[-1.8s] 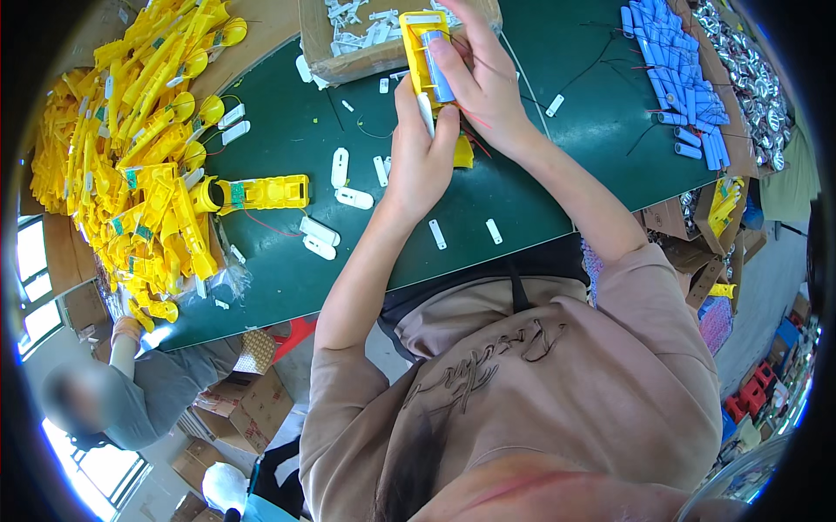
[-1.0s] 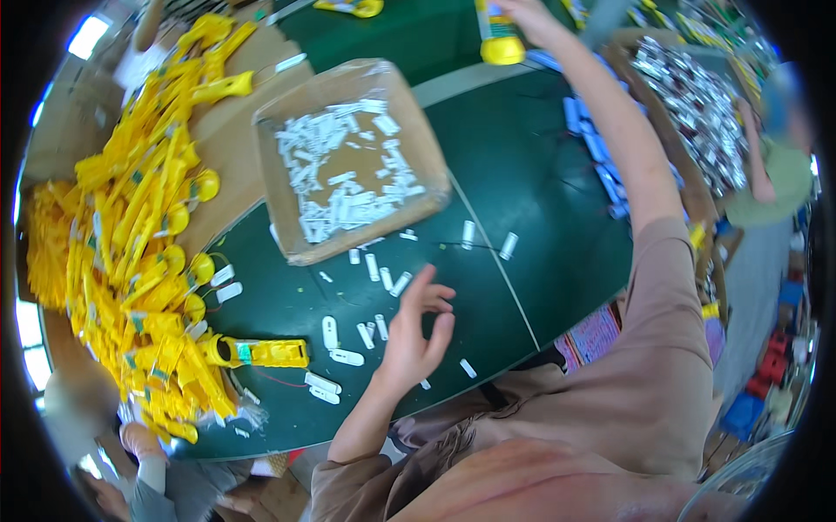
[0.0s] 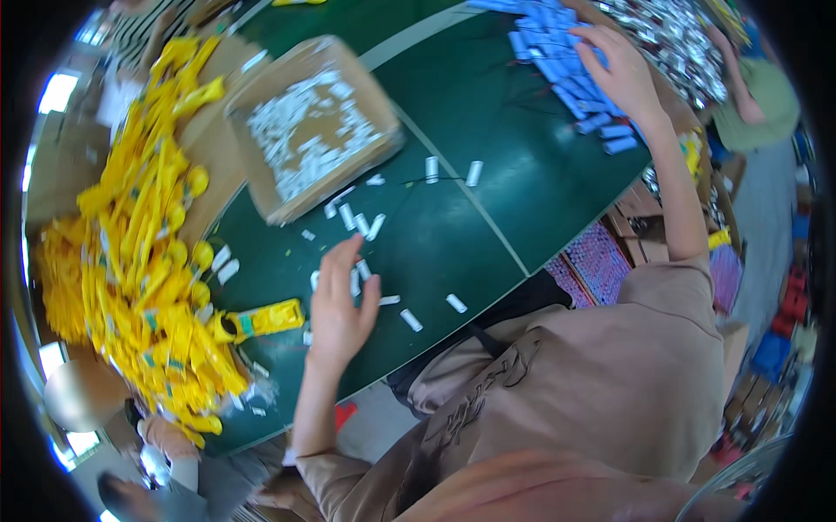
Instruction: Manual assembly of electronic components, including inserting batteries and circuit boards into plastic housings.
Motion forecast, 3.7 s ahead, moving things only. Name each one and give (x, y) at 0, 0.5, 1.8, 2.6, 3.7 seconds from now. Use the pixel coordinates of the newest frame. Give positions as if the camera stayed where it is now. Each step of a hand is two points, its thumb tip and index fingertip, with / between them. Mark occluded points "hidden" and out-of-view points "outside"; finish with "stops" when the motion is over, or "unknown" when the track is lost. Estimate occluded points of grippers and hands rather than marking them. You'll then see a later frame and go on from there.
pile of blue batteries: (559, 59) (558, 66) (512, 132) (489, 118) (499, 127)
left hand: (367, 277)/(357, 236) outside (576, 31)/(568, 17) (475, 23)/(470, 6) (263, 199)/(248, 152)
right hand: (580, 50)/(575, 33) (620, 96)/(630, 69) (588, 55)/(594, 36) (550, 45)/(535, 26) (590, 179)/(595, 158)

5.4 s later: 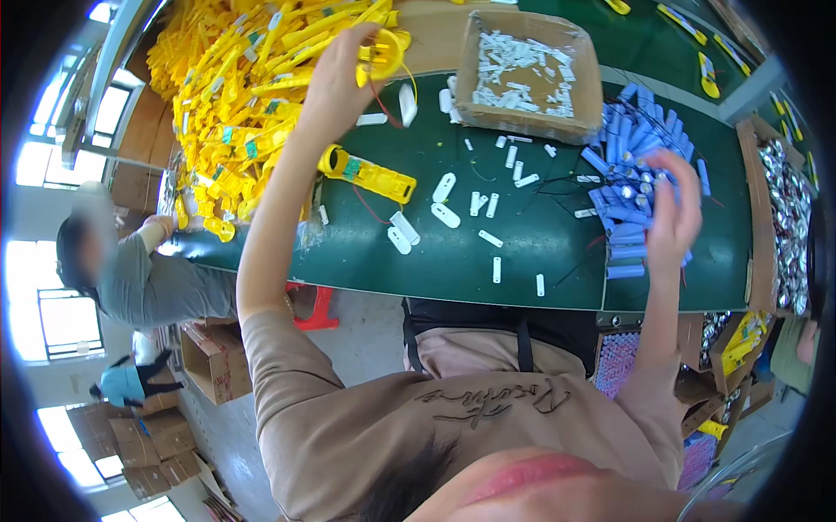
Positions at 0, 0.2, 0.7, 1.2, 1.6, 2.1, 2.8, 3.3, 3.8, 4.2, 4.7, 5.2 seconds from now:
yellow plastic housing with circuit board: (372, 56) (507, 91) (537, 87) (432, 78) (519, 108) (550, 165) (552, 172) (533, 225) (489, 213) (491, 211) (448, 212) (380, 211)
left hand: (387, 71)/(377, 32) (493, 126)/(538, 112) (516, 89)/(524, 65) (405, 81)/(443, 66) (501, 100)/(526, 108) (532, 164)/(558, 165) (541, 204)/(536, 173) (511, 223)/(538, 220) (459, 203)/(502, 206) (460, 207)/(484, 169) (422, 220)/(426, 177) (355, 217)/(386, 195)
right hand: (669, 193)/(669, 166) (555, 78)/(526, 75) (563, 87)/(544, 90) (520, 195)/(509, 180) (634, 143)/(610, 100) (615, 155)/(594, 154) (601, 145)/(572, 181) (585, 157)/(549, 153) (516, 200)/(522, 147) (495, 187)/(511, 135) (444, 194)/(444, 160) (464, 216)/(457, 187)

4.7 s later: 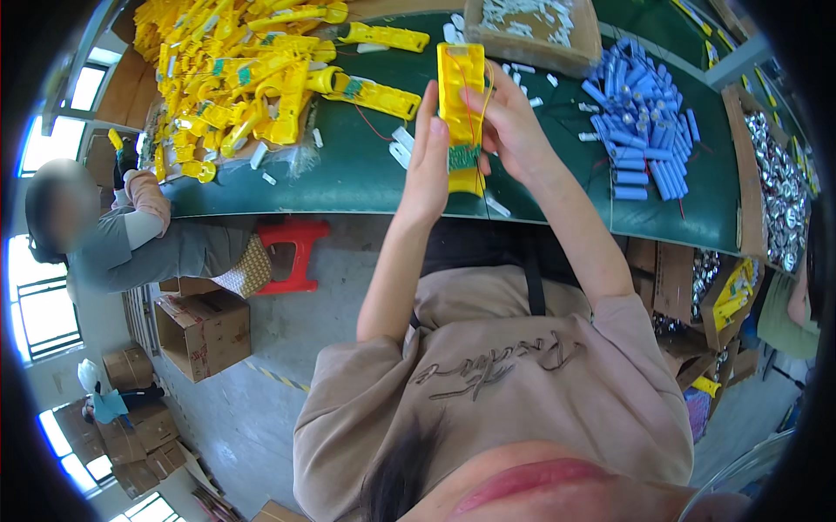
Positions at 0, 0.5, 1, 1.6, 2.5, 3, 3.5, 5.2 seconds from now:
yellow plastic housing with circuit board: (462, 115) (390, 114) (387, 138) (449, 131) (496, 128) (478, 115) (500, 76) (496, 104)
left hand: (438, 117)/(438, 86) (365, 118)/(395, 102) (365, 136)/(382, 118) (423, 127)/(450, 116) (494, 149)/(485, 119) (462, 121)/(471, 105) (504, 109)/(498, 84) (505, 125)/(499, 89)
right hand: (463, 91)/(458, 68) (479, 120)/(470, 95) (519, 166)/(507, 153) (638, 203)/(642, 190) (516, 134)/(515, 127) (491, 149)/(502, 153) (516, 128)/(523, 125) unknown

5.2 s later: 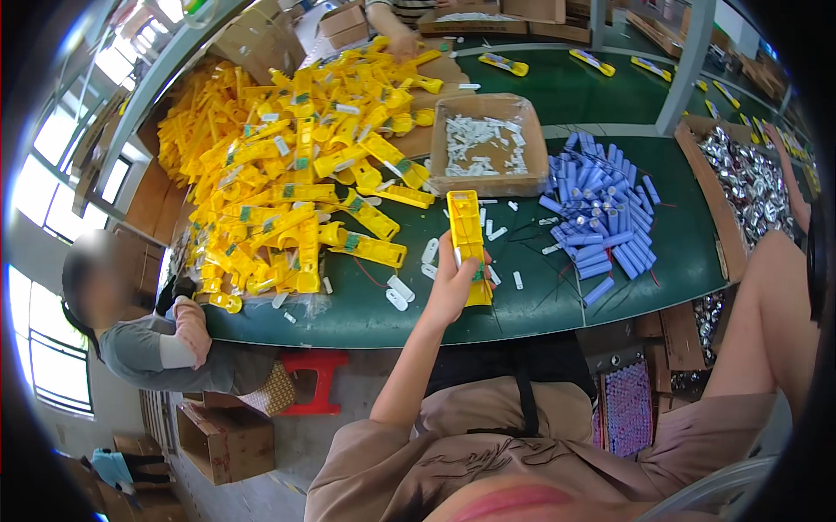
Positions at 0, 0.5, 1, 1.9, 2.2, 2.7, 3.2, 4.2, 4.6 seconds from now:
yellow plastic housing with circuit board: (468, 244) (473, 243) (466, 228) (460, 240) (456, 237) (490, 250) (473, 253) (481, 250) (482, 248)
blue cylindrical battery: (598, 291) (598, 291) (598, 291) (598, 291) (598, 291) (595, 297) (570, 300) (498, 250) (492, 246)
left hand: (477, 262)/(469, 229) (480, 264)/(471, 232) (472, 246)/(463, 216) (468, 254)/(457, 226) (468, 254)/(460, 224) (494, 264)/(492, 236) (478, 268)/(478, 246) (488, 270)/(478, 236) (493, 268)/(482, 238)

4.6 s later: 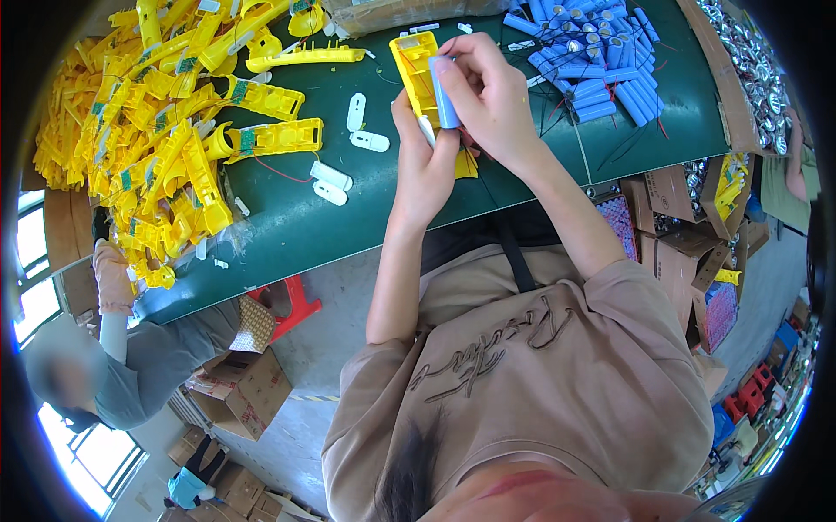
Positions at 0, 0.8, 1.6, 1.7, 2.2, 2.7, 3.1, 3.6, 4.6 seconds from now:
yellow plastic housing with circuit board: (426, 97) (402, 89) (359, 63) (364, 63) (336, 66) (367, 74) (363, 74) (372, 81) outside
blue cylindrical battery: (444, 91) (404, 77) (368, 67) (370, 63) (346, 74) (379, 86) (366, 72) (373, 73) outside
small white plastic clip: hidden hidden hidden hidden outside outside (331, 17) (351, 24) hidden
left hand: (450, 122)/(421, 83) (419, 113)/(404, 80) (370, 102)/(352, 59) (375, 101)/(356, 59) (359, 112)/(332, 64) (379, 124)/(347, 75) (376, 113)/(355, 65) (379, 117)/(370, 65) (342, 95)/(324, 57)
right hand: (441, 68)/(447, 57) (401, 57)/(407, 16) outside outside outside outside (354, 8)/outside (352, 19)/(331, 18) outside

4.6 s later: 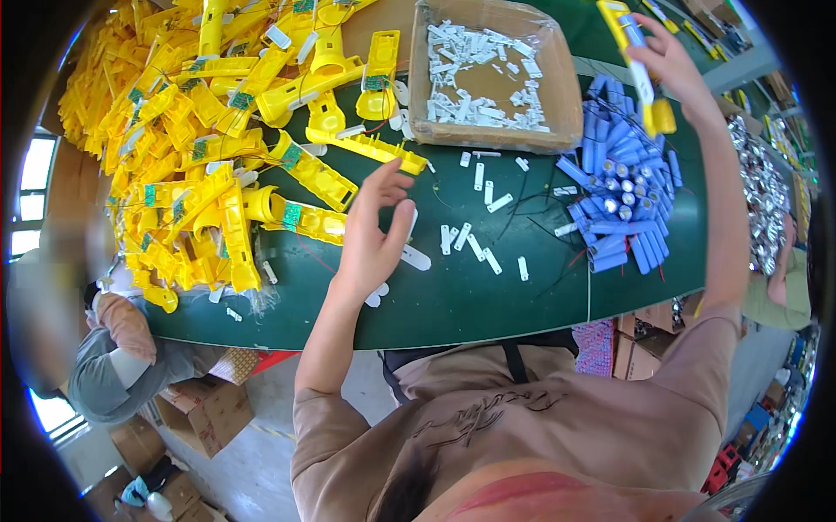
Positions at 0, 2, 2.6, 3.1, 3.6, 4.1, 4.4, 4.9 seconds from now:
yellow plastic housing with circuit board: (635, 63) (638, 84) (638, 84) (638, 84) hidden hidden hidden hidden
yellow plastic housing with circuit board: (380, 74) (380, 74) (379, 71) (445, 134) (529, 221) (513, 254) (514, 215) (591, 251)
left hand: (402, 205)/(396, 161) (128, 262)/(130, 275) (383, 87)/(359, 69) (466, 161)/(408, 100) (486, 228)/(528, 181) (472, 280)/(493, 170) (489, 254)/(468, 185) (548, 285)/(542, 253)
right hand: (624, 52)/(621, 24) (505, 249)/(491, 241) (482, 304)/(470, 300) (536, 199)/(518, 160) (581, 218)/(538, 183) (565, 278)/(504, 287) (634, 276)/(637, 229) (632, 251)/(599, 240)

